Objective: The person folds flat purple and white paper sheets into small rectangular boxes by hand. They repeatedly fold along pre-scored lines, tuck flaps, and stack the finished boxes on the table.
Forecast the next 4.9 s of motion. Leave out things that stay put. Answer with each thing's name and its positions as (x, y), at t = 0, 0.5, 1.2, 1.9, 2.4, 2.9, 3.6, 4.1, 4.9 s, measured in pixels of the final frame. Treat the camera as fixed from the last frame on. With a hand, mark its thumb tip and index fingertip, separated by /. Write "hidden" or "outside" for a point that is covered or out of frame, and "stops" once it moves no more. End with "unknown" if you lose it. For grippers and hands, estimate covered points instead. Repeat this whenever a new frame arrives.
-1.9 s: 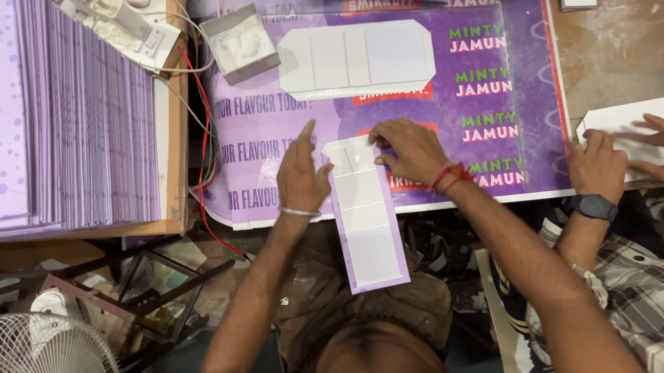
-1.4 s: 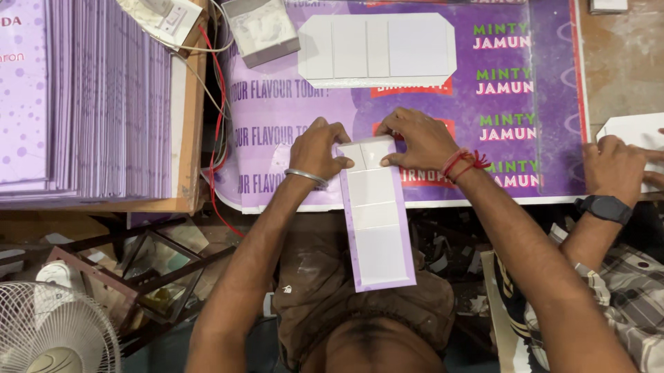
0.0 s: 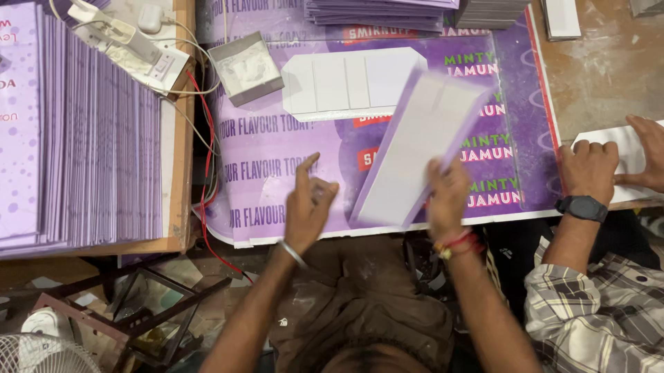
purple and white box sheet: (420, 151) (406, 70) outside hidden hidden hidden hidden hidden hidden
purple and white box sheet: (355, 83) (355, 83) (355, 83) (395, 214) (367, 233) (368, 273) (370, 196) (372, 200) (369, 211)
left hand: (342, 189)/(321, 159) (352, 184)/(338, 173) (351, 185)/(337, 176) (287, 204)/(285, 205) (359, 241)/(348, 226) (376, 259)/(376, 223) (325, 185)/(326, 165) (351, 208)/(334, 179) (418, 240)/(379, 191)

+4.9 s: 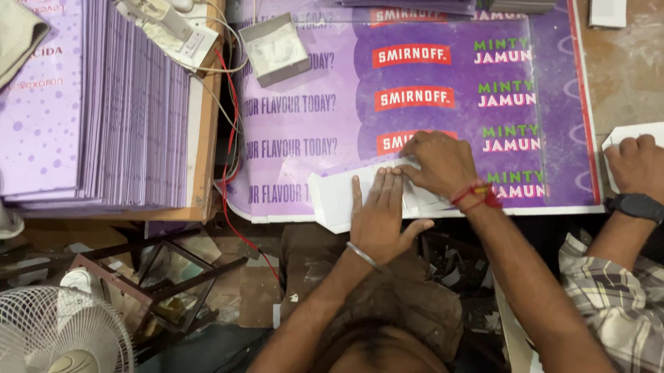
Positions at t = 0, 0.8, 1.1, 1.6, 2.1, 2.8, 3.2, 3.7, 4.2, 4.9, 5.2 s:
purple and white box sheet: (384, 193) (392, 156) (385, 191) (376, 188) (379, 191) (367, 200) (363, 199) (364, 197) (361, 198) (359, 200) (363, 206)
left hand: (432, 224)/(395, 175) (358, 225)/(328, 196) (343, 211)/(337, 193) (353, 176)/(351, 158) (409, 201)/(376, 161) (349, 205)/(345, 181) (347, 169)/(346, 131) (354, 169)/(343, 143) (349, 183)/(348, 114) (360, 160)/(334, 125) (351, 163)/(341, 140)
right hand: (405, 165)/(404, 153) (404, 176)/(405, 148) (451, 166)/(469, 132) (401, 185)/(397, 162) (403, 183)/(396, 171) (397, 191)/(396, 184) (388, 172)/(395, 145) (390, 172)/(399, 144) (388, 173)/(399, 136) (385, 175)/(397, 127) (388, 172)/(390, 134)

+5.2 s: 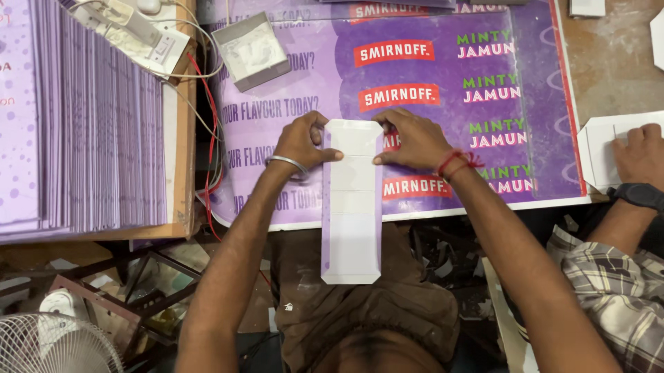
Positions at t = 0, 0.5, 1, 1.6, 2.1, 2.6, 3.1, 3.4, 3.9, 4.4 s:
purple and white box sheet: (352, 202) (353, 207) (352, 204) (362, 169) (377, 172) (383, 173) (382, 168) (378, 170) (372, 200) (372, 197)
left hand: (337, 158)/(326, 134) (338, 153)/(330, 140) (344, 163)/(312, 129) (312, 194)/(325, 168) (372, 196)/(354, 149) (366, 194)/(351, 189) (354, 177)/(346, 181) (373, 255)/(361, 257) (344, 157)/(335, 107) (347, 157)/(340, 104)
right hand: (375, 167)/(376, 126) (368, 156)/(373, 140) (368, 150)/(368, 140) (401, 146)/(405, 124) (369, 284)/(362, 284) (376, 164)/(381, 126) (378, 157)/(380, 127) (376, 161)/(377, 135) (392, 150)/(397, 133) (390, 150)/(397, 130)

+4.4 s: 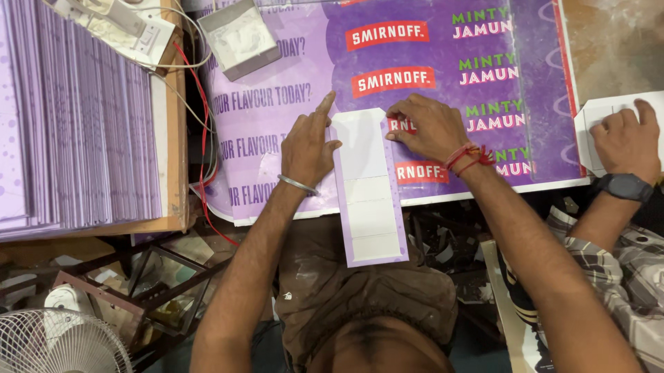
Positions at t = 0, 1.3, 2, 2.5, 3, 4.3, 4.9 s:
purple and white box sheet: (368, 188) (387, 203) (386, 197) (389, 199) (386, 202) hidden outside
left hand: (341, 147)/(332, 92) (348, 154)/(342, 134) (351, 155)/(348, 137) (394, 178)/(358, 128) (380, 233)/(348, 199) (359, 153)/(351, 149) (353, 147)/(347, 148)
right hand: (386, 138)/(392, 117) (385, 151)/(383, 118) (385, 141)/(383, 127) (388, 136)/(389, 134) (385, 135)/(391, 129) unknown

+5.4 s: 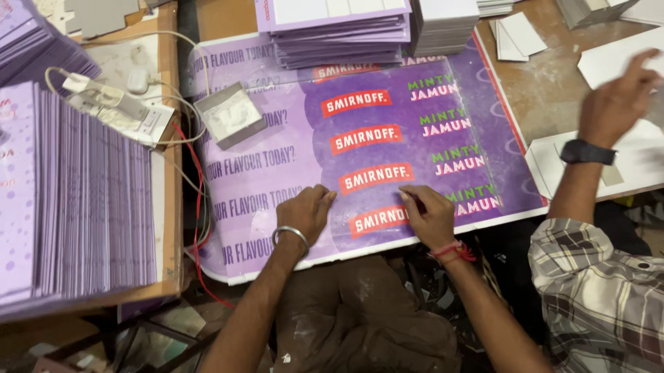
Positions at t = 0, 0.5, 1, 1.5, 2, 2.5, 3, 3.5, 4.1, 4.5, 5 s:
right hand: (402, 194)/(401, 188) (398, 195)/(400, 194) (391, 196)/(393, 195) (391, 192)/(393, 191) (398, 188)/(401, 186) (388, 195)/(390, 193) stops

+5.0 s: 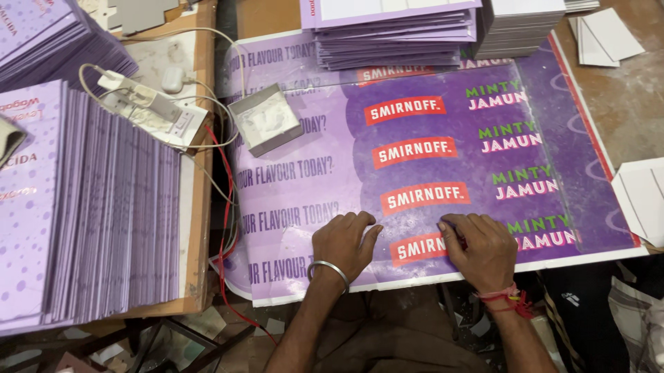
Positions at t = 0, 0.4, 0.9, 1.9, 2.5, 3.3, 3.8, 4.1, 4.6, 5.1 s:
white sheet with grey cardboard panels: hidden hidden hidden (558, 180) (558, 180) (401, 251) (381, 279) (380, 280) (398, 276) (384, 263)
left hand: (379, 228)/(370, 226) (378, 228)/(369, 224) (379, 228)/(370, 225) (380, 229)/(371, 226) (380, 230)/(371, 230) (319, 211)/(316, 211) (328, 229)/(324, 221) (333, 231)/(326, 221) (366, 264)/(342, 260) (345, 258)/(334, 229)
right hand: (443, 224)/(448, 223) (442, 224)/(448, 222) (443, 225)/(448, 222) (444, 225)/(449, 223) (429, 225)/(431, 206) (394, 303)/(404, 273) (369, 347)/(360, 281) (392, 304)/(365, 276) (417, 297)/(394, 268) (386, 282)/(381, 228)

